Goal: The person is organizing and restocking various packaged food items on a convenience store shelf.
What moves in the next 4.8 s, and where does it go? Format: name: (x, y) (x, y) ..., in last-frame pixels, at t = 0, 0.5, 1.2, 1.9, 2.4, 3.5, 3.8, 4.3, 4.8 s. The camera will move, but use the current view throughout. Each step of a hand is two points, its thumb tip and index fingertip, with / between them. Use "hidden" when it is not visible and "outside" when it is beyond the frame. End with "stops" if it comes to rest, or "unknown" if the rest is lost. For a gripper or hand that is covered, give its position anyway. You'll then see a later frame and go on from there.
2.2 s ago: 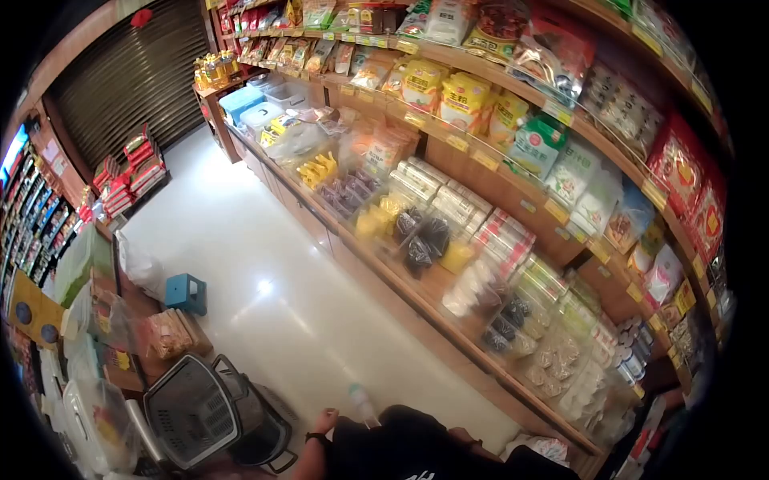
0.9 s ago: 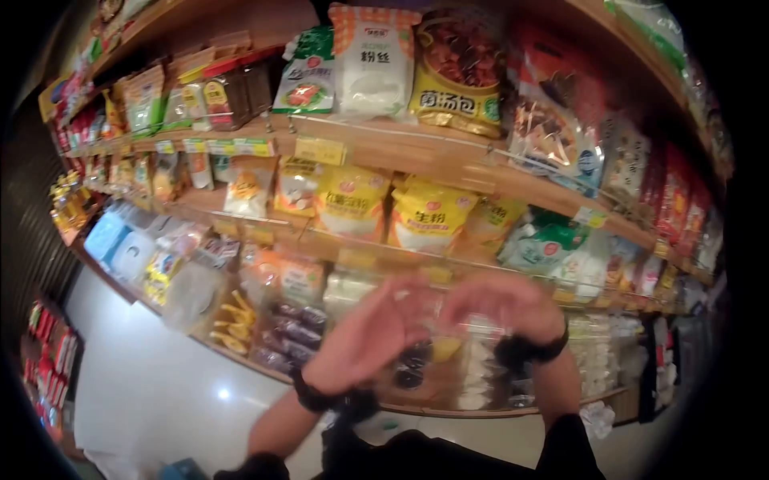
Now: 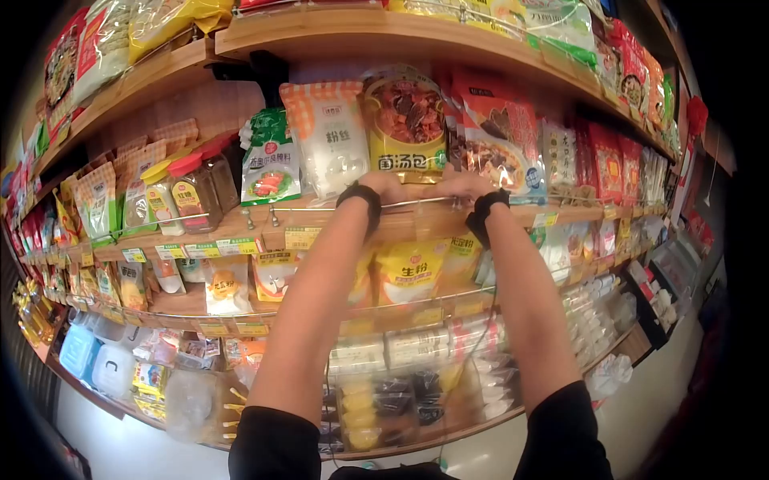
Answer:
yellow mushroom soup packet: (405, 125) (403, 121) (395, 120) (437, 134) (577, 358) hidden hidden hidden hidden
left hand: (419, 205)/(399, 199) (418, 186)/(393, 189) (415, 186)/(395, 194) (407, 206)/(403, 213) (472, 410)/(474, 411) outside unknown
right hand: (423, 195)/(447, 183) (424, 178)/(447, 172) (413, 149)/(413, 151) (461, 154)/(458, 159) (567, 421)/(570, 409) unknown

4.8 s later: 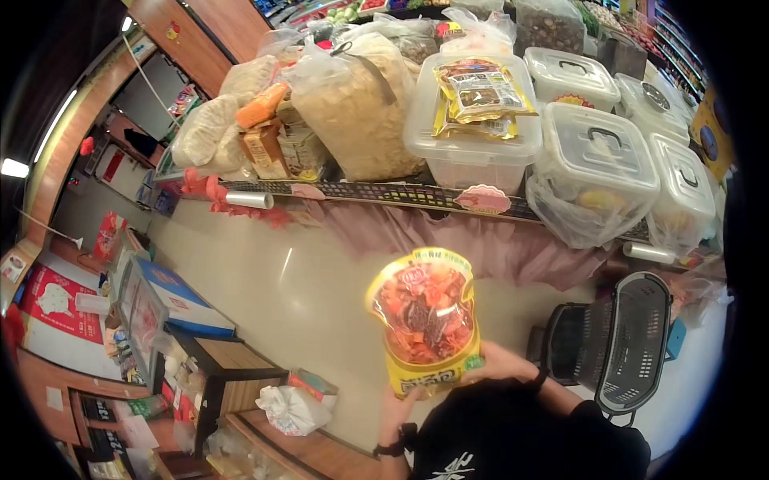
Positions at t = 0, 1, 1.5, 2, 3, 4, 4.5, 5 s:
yellow mushroom soup packet: (427, 322) (428, 95) (445, 58) (468, 58) (477, 69) (484, 105) (491, 107) (484, 109)
pair of yellow mushroom soup packets: (479, 96) (479, 96) (479, 96) (479, 96) (449, 102) (424, 151) (416, 149) (420, 168)
left hand: (423, 387)/(414, 376) (413, 179)/(421, 168) (453, 111)/(447, 88) (464, 123)/(450, 86) (420, 136)/(418, 99) (398, 195)/(411, 197) (402, 180)/(410, 181) (395, 188)/(409, 189)
right hand: (461, 380)/(453, 349) (473, 175)/(494, 165) (519, 92)/(526, 95) (521, 96)/(524, 98) (499, 129)/(510, 129) (477, 177)/(491, 171) (463, 173)/(482, 168) (464, 187)/(485, 177)

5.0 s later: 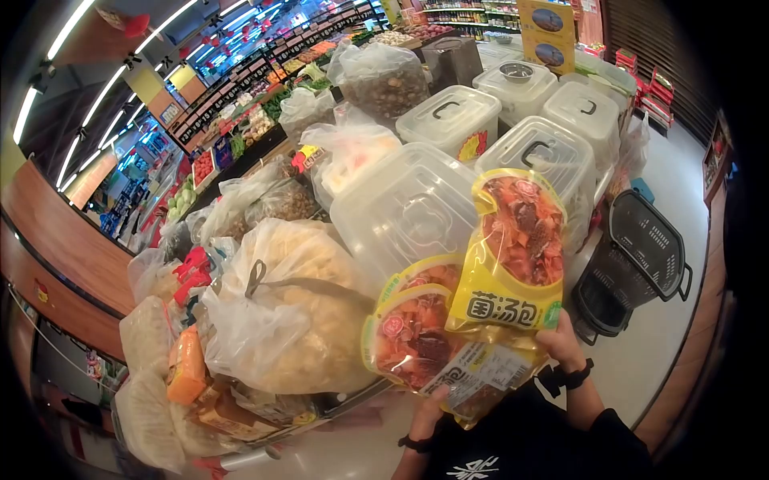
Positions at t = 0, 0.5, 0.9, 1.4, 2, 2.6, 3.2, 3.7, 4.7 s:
yellow mushroom soup packet: (514, 252) (475, 202) (449, 219) (429, 218) stops
pair of yellow mushroom soup packets: (442, 346) (457, 352) (456, 356) (458, 358) (515, 327) (521, 302) (401, 290) (428, 289) (415, 237)
left hand: (445, 387)/(451, 372) (448, 396)/(455, 381) (454, 397)/(454, 383) (458, 402)/(452, 380) (495, 371)/(475, 327) (472, 400)/(420, 353) (419, 339)/(428, 311) (440, 362)/(432, 337) (421, 303)/(394, 283)
right hand: (533, 336)/(530, 305) (529, 224)/(519, 210) (503, 205)/(502, 207) (529, 282)/(532, 272) (557, 393)/(550, 354) (551, 356)/(538, 337) (467, 403)/(438, 340) (496, 323)/(480, 281) (474, 281)/(445, 272)

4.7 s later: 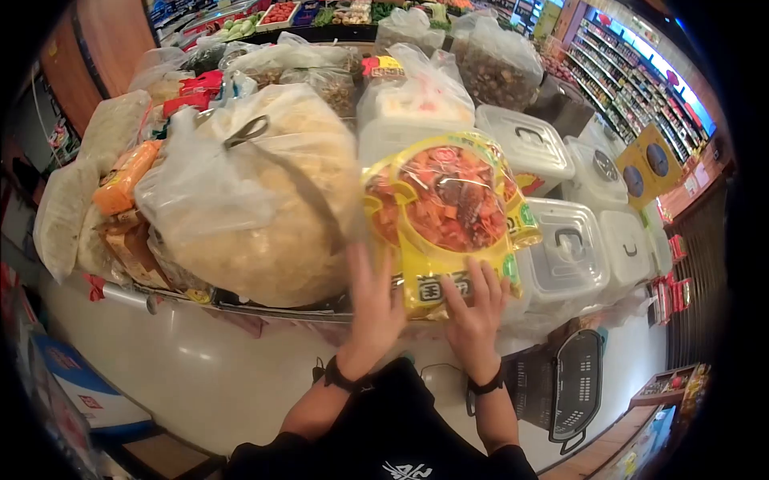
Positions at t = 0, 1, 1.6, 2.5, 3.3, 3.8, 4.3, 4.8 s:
pair of yellow mushroom soup packets: (445, 222) (498, 253) (494, 316) hidden hidden hidden hidden hidden
left hand: (393, 286)/(385, 247) (403, 308)/(382, 269) (419, 450)/(420, 447) outside outside outside outside outside
right hand: (456, 306)/(441, 278) (445, 321)/(495, 287) (428, 469)/(432, 465) outside outside outside unknown

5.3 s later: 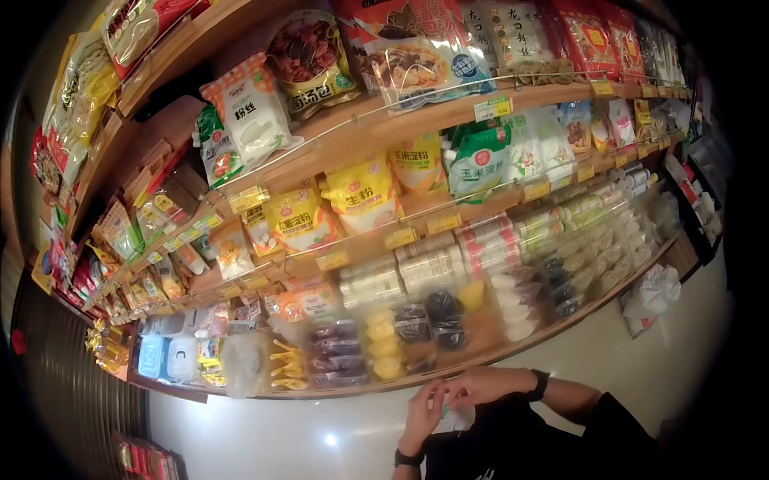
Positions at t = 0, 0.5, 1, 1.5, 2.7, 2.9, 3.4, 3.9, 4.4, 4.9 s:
yellow mushroom soup packet: (309, 62) (309, 62) (308, 57) (301, 61) (419, 254) (416, 293) (409, 331) (390, 391) outside outside
left hand: (442, 389)/(442, 380) (296, 95)/(296, 85) (299, 106)/(291, 103) (297, 110)/(290, 109) (403, 322)/(386, 297) (403, 347)/(391, 332) (416, 383)/(401, 382) (422, 435)/(405, 441) outside outside
right hand: (453, 408)/(443, 397) (298, 68)/(296, 72) (313, 73)/(325, 66) (306, 67)/(322, 57) (457, 287)/(459, 264) (451, 338)/(444, 310) (452, 356)/(440, 348) (436, 395)/(419, 383) (504, 470)/(483, 464) outside

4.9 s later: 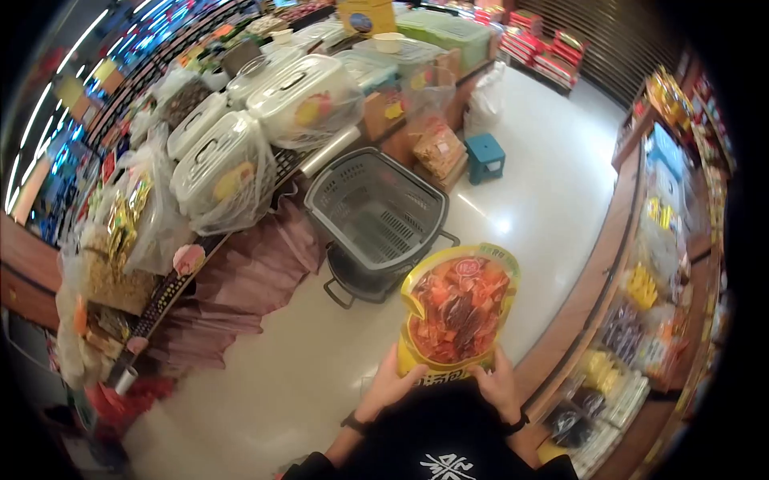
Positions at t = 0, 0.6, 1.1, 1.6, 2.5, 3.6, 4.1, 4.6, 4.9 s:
yellow mushroom soup packet: (457, 314) (351, 257) (304, 246) (217, 271) (175, 235) (134, 176) (137, 182) stops
left hand: (427, 366)/(412, 333) (343, 314)/(324, 297) (300, 293)/(280, 285) (216, 323)/(209, 316) (159, 277)/(164, 276) (130, 221)/(135, 219) (126, 221)/(132, 216) (141, 241)/(144, 239) (167, 253)/(169, 250)
right hand: (468, 366)/(483, 342) (400, 302)/(397, 252) (349, 256)/(344, 227) (223, 288)/(229, 259) (166, 247)/(177, 231) (129, 180)/(136, 161) (133, 180)/(142, 167) (180, 233)/(183, 234) (176, 252)/(182, 254)

